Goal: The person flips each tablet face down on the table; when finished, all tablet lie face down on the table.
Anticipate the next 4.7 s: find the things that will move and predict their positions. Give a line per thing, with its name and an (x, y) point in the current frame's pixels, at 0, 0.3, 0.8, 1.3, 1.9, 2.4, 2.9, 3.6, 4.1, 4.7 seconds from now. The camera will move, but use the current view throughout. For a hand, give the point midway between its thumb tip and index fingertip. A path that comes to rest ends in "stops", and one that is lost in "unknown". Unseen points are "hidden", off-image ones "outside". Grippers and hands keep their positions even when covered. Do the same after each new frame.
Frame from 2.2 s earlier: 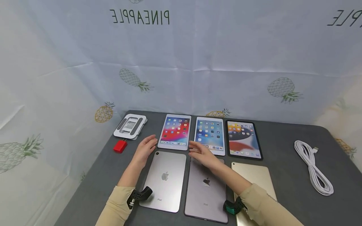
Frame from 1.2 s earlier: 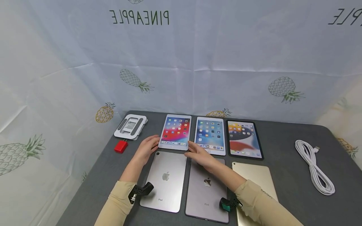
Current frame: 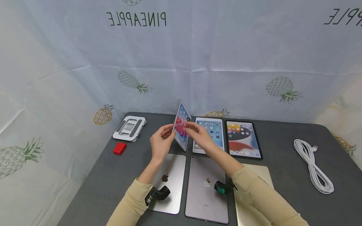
gold iPad with white bezel and red wallpaper: (182, 126) (185, 126) (191, 123) (191, 123) (188, 124) (179, 128) (177, 131) (176, 133) stops
left hand: (174, 129) (182, 129) (188, 132) (190, 137) (189, 140) (180, 144) (179, 147) (177, 149) (176, 149) (189, 144)
right hand: (185, 127) (186, 119) (190, 116) (192, 118) (193, 122) (189, 128) (189, 134) (187, 136) (187, 137) (200, 134)

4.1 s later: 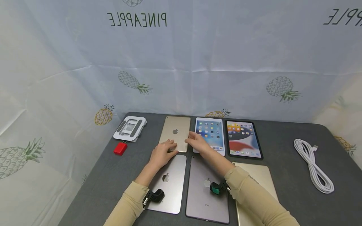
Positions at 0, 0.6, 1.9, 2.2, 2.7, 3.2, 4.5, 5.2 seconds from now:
gold iPad with white bezel and blue wallpaper: (210, 136) (210, 136) (209, 136) (209, 135) (208, 134) (208, 132) (212, 125) (210, 125)
left hand: (177, 149) (189, 144) (196, 145) (196, 144) (193, 141) (196, 140) (213, 135) (214, 138)
right hand: (187, 137) (200, 134) (222, 144) (222, 144) (221, 144) (212, 136) (213, 117) (212, 118)

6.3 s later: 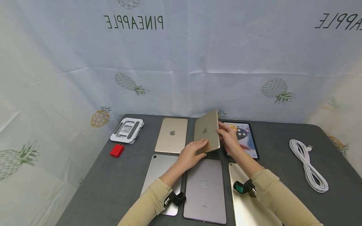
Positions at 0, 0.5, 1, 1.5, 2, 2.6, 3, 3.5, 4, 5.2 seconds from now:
left hand: (207, 148) (206, 151) (205, 153) (205, 153) (208, 151) (226, 149) (232, 153) (231, 154) (230, 153) (229, 148)
right hand: (218, 125) (220, 132) (220, 137) (218, 137) (219, 135) (239, 139) (250, 146) (254, 151) stops

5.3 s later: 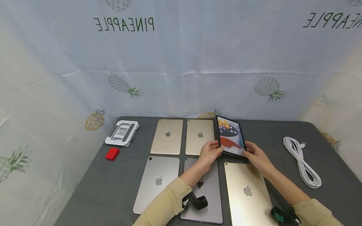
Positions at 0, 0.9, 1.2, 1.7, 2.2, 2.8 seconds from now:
left hand: (223, 146) (226, 140) (232, 138) (238, 141) (234, 151) (230, 153)
right hand: (245, 148) (223, 124) (228, 121) (233, 120) (242, 121) (252, 126)

